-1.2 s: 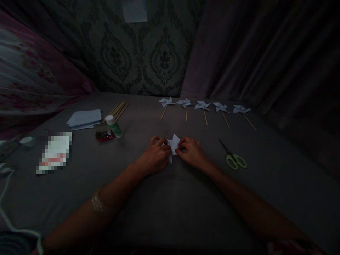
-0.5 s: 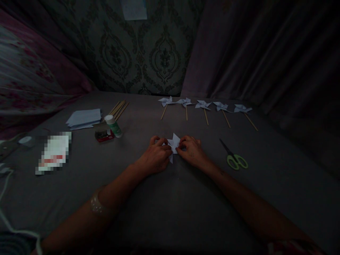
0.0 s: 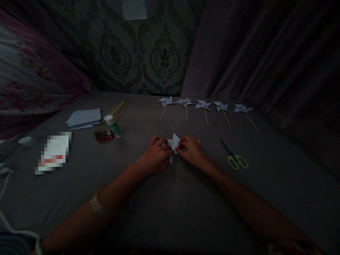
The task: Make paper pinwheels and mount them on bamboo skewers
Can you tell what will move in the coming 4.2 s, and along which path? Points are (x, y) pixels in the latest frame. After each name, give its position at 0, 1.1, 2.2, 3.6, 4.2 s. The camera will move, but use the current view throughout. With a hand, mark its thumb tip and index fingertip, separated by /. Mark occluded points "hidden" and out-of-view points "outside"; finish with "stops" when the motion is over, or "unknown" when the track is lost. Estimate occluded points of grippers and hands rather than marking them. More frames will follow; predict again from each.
left hand: (168, 158)/(174, 156) (168, 159)/(175, 156) (168, 158)/(174, 156) (154, 139)/(161, 138) (155, 139)/(161, 139)
right hand: (177, 148)/(178, 151) (177, 148)/(175, 148) (181, 151)/(173, 152) (182, 143)/(175, 142) (178, 150)/(172, 149)

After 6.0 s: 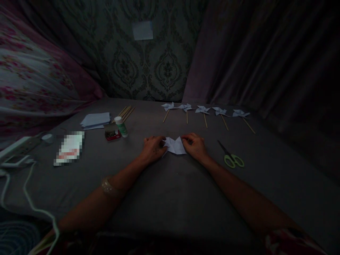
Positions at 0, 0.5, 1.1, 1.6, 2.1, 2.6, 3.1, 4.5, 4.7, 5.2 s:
white paper pinwheel: (175, 146) (170, 143) (170, 142) (168, 144) stops
left hand: (166, 147)/(167, 141) (162, 143)/(165, 137) (161, 139)/(162, 135) (162, 140)/(164, 136) (166, 148)/(167, 149) (166, 150)/(168, 152) (166, 151)/(167, 152) (166, 151)/(168, 152) (166, 151)/(169, 151) (166, 151)/(170, 151)
right hand: (183, 140)/(180, 138) (179, 147)/(174, 142) (177, 148)/(174, 147) (172, 154)/(171, 154) (171, 155)/(171, 155) (170, 156)/(171, 157) (172, 151)/(172, 153) (172, 148)/(173, 150) stops

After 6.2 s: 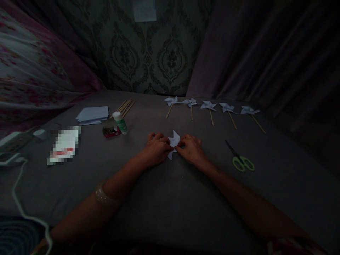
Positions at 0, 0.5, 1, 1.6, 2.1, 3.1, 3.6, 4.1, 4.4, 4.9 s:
white paper pinwheel: (174, 144) (173, 144) (173, 144) (172, 144) (170, 145) (170, 145) (173, 145) (182, 147) stops
left hand: (169, 151)/(173, 152) (169, 151)/(173, 152) (168, 151)/(171, 152) (167, 145)/(171, 143) (165, 148)/(167, 149) (162, 144)/(164, 145) (165, 145)/(168, 147) (173, 158)/(178, 158) (122, 119)/(125, 120) (98, 122)/(101, 121)
right hand: (176, 146)/(177, 148) (178, 147)/(174, 145) (178, 150)/(171, 148) (175, 148)/(171, 150) (174, 147)/(172, 153) (178, 147)/(169, 147) (188, 140)/(178, 136) (203, 142)/(198, 135) (203, 144)/(199, 138) (200, 144)/(199, 142)

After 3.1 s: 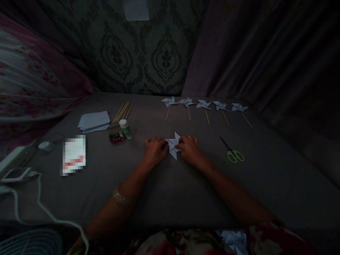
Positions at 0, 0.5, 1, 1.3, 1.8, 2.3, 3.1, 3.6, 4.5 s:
white paper pinwheel: (174, 145) (176, 146) (184, 147) stops
left hand: (167, 145)/(169, 146) (170, 147)/(172, 147) (180, 158)/(183, 157) (131, 128)/(132, 127) (105, 130)/(107, 129) (113, 138)/(115, 136) (119, 139)/(118, 140) (115, 137)/(116, 138) (113, 141)/(118, 139)
right hand: (181, 147)/(173, 147) (190, 140)/(180, 137) (203, 140)/(198, 134) (203, 142)/(199, 137) (200, 143)/(199, 140) (200, 143)/(199, 142) stops

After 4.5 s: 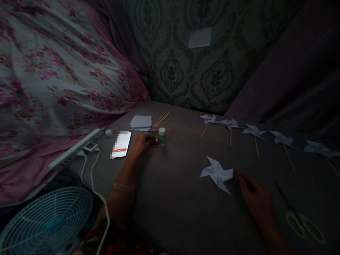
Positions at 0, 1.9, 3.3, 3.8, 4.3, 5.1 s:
white paper pinwheel: (217, 174) (217, 174) (220, 171) (219, 171) (221, 172) (213, 145)
right hand: (239, 178)/(236, 175) (239, 177)/(235, 174) (221, 184)/(219, 181) (235, 177)/(232, 174) (234, 176)/(232, 175) (221, 152)/(219, 152)

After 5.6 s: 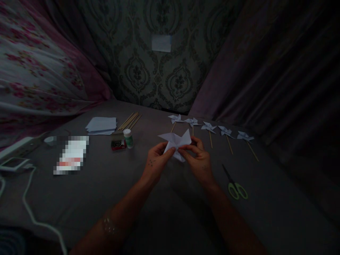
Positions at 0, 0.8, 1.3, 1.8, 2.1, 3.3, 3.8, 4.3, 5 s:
white paper pinwheel: (177, 145) (176, 146) (176, 146) (176, 146) (176, 146) (177, 148) (177, 149) (178, 153) (178, 155)
left hand: (177, 148)/(176, 145) (177, 149)/(177, 147) (177, 148)/(177, 149) (177, 148)/(178, 150) (177, 148)/(177, 150) (179, 152)/(178, 151) (180, 151)/(177, 149) (180, 155)/(178, 153) (179, 155)/(176, 154)
right hand: (179, 149)/(179, 149) (179, 151)/(179, 150) (178, 151)/(178, 150) (178, 152)/(178, 151) (179, 151)/(178, 151) (179, 150)/(186, 139) (179, 150)/(180, 148) (178, 153)/(179, 152) (177, 155)/(178, 154)

